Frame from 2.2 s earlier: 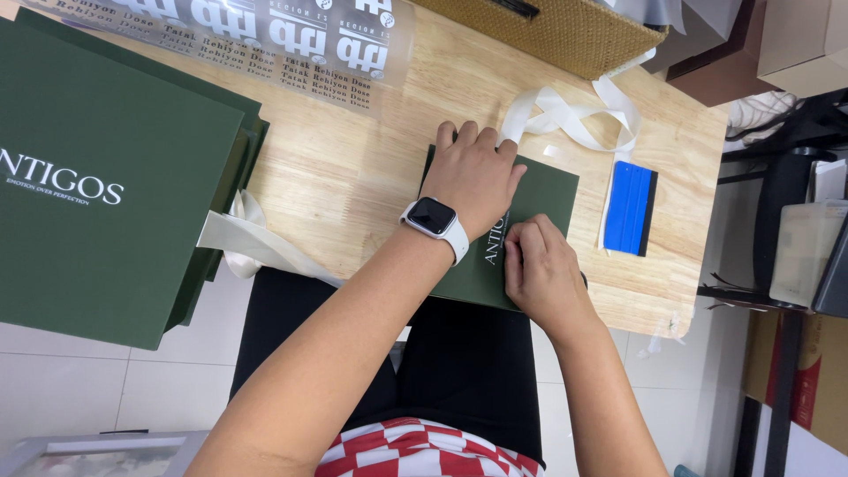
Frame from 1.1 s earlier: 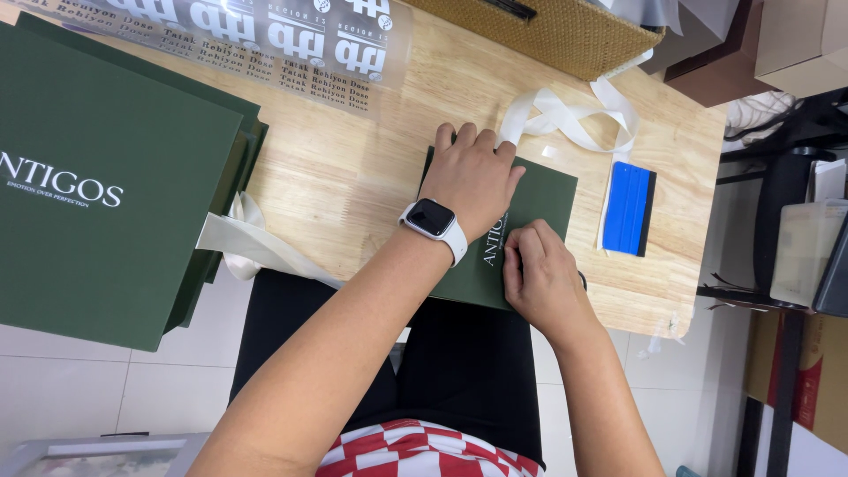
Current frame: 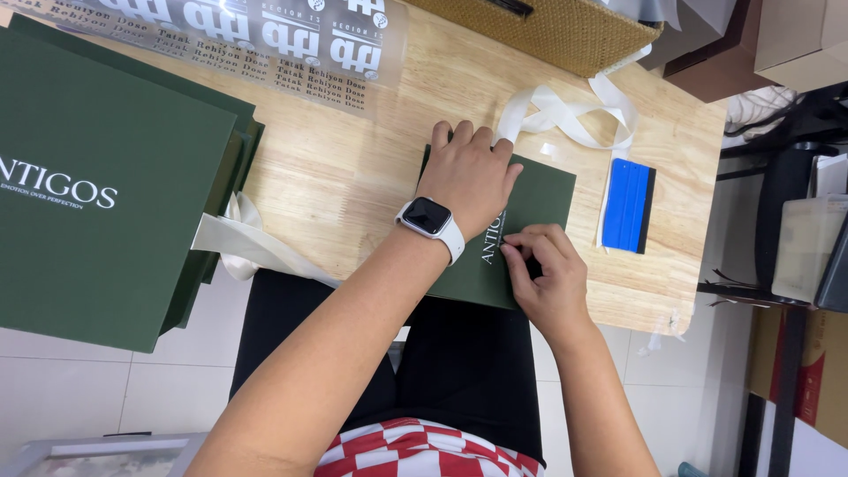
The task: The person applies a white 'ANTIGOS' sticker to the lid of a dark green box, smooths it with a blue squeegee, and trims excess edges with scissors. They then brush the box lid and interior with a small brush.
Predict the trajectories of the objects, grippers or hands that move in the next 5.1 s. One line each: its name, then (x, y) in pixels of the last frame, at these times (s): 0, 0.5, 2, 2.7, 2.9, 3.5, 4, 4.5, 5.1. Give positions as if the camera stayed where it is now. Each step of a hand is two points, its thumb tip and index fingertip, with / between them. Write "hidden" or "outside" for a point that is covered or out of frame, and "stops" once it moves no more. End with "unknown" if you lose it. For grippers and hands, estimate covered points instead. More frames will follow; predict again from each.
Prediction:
small dark green box with ribbon: (494, 227) (494, 226) (502, 284) stops
left hand: (518, 167)/(501, 154) (518, 165)/(501, 154) (499, 267)/(506, 208) (498, 266)/(507, 207) (496, 266)/(505, 207) (496, 266)/(505, 207) (497, 266)/(507, 207) (495, 267)/(507, 206) (513, 291)/(514, 254)
right hand: (507, 245)/(507, 241) (506, 246)/(503, 248) (526, 286)/(522, 288) (527, 288)/(522, 292) (527, 291)/(522, 294) (523, 292)/(521, 295) (522, 292)/(521, 295) (522, 293)/(520, 295) (537, 288)/(535, 268)

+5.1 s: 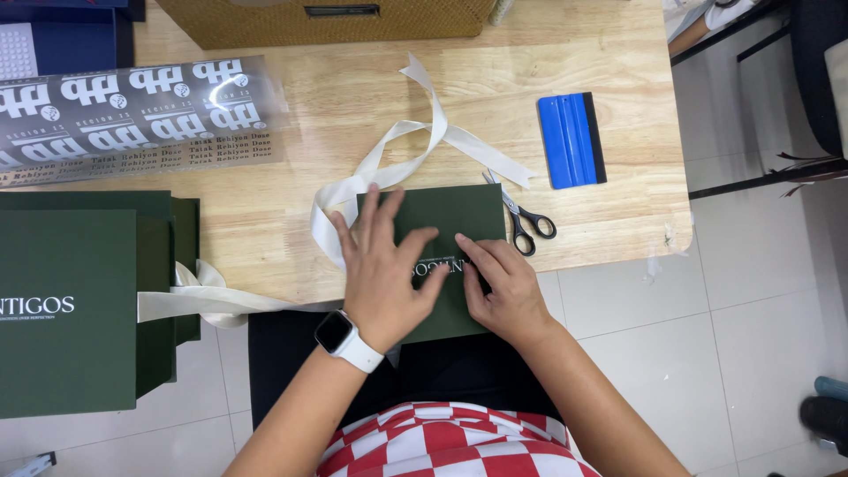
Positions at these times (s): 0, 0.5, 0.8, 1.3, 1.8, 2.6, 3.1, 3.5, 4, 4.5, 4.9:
blue squeegee: (571, 139) (573, 138) (583, 134) (513, 257) (505, 261) (503, 262) (501, 263) (522, 260) (560, 195) stops
left hand: (444, 268)/(432, 234) (460, 273)/(449, 254) (452, 265)/(440, 263) (445, 259)/(437, 263) (445, 257)/(435, 262) (444, 256)/(436, 261) (444, 254)/(436, 260) (445, 256)/(436, 260) (442, 252)/(442, 256) (442, 253)/(444, 252) (449, 250)/(439, 253)
right hand: (469, 258)/(456, 241) (553, 170)/(579, 143) (569, 147)/(613, 117) (493, 263)/(508, 206) (488, 267)/(508, 209) (484, 263)/(509, 210) (482, 264)/(510, 208) (501, 256)/(529, 204) (547, 193)/(580, 158) (505, 257)/(507, 228) (485, 265)/(482, 251)

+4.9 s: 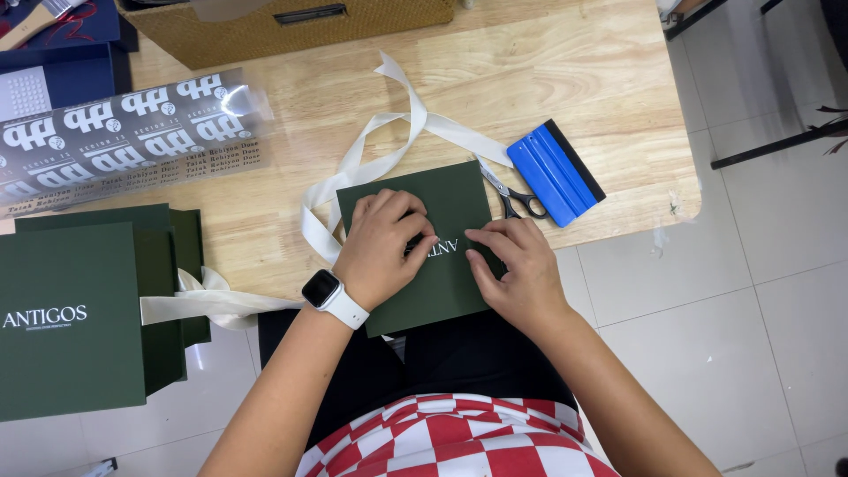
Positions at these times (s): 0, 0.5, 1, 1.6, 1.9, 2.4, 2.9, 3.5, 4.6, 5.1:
black-handled scissors: (507, 196) (507, 196) (507, 196) (507, 196) (507, 196) (507, 196) (507, 196) (490, 178) (492, 257) (493, 257)
right hand: (472, 249)/(466, 235) (466, 246)/(459, 240) (452, 252)/(441, 248) (453, 253)/(443, 249) (449, 256)/(443, 254) (445, 255)/(437, 250) (443, 254)/(439, 251) (485, 180)/(500, 180) (458, 256)/(450, 250) (460, 257)/(452, 251)

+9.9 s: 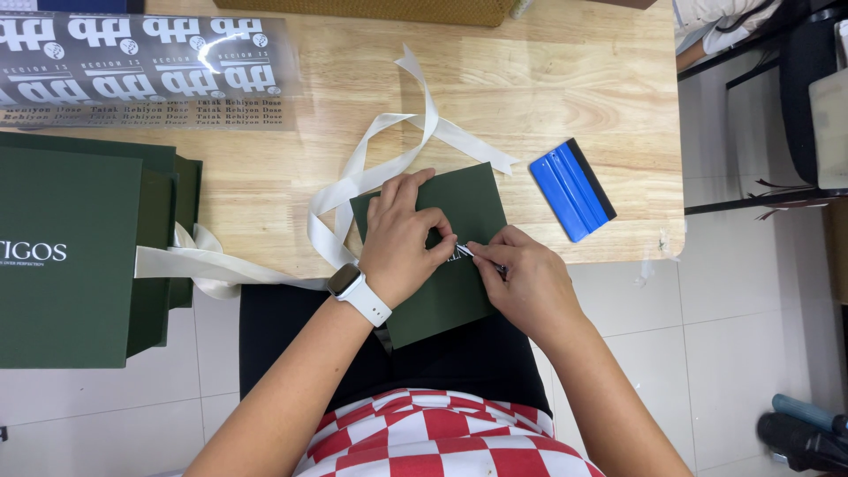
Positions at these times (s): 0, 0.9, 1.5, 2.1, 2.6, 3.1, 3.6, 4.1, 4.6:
black-handled scissors: (502, 269) (503, 270) (504, 268) (503, 270) (505, 270) (506, 270) (511, 270) (499, 230) (503, 215)
left hand: (452, 239)/(441, 243) (453, 237)/(442, 241) (452, 236)/(442, 241) (454, 237)/(441, 242) (452, 236)/(440, 242) (452, 237)/(439, 242) (450, 233)/(438, 239) (435, 214)/(429, 218) (433, 208)/(428, 217)
right hand: (479, 260)/(471, 250) (478, 261)/(469, 250) (479, 262)/(471, 252) (480, 262)/(469, 252) (483, 261)/(471, 255) (485, 260)/(473, 252) (487, 261)/(475, 249) (463, 247)/(475, 238) (467, 223)/(483, 224)

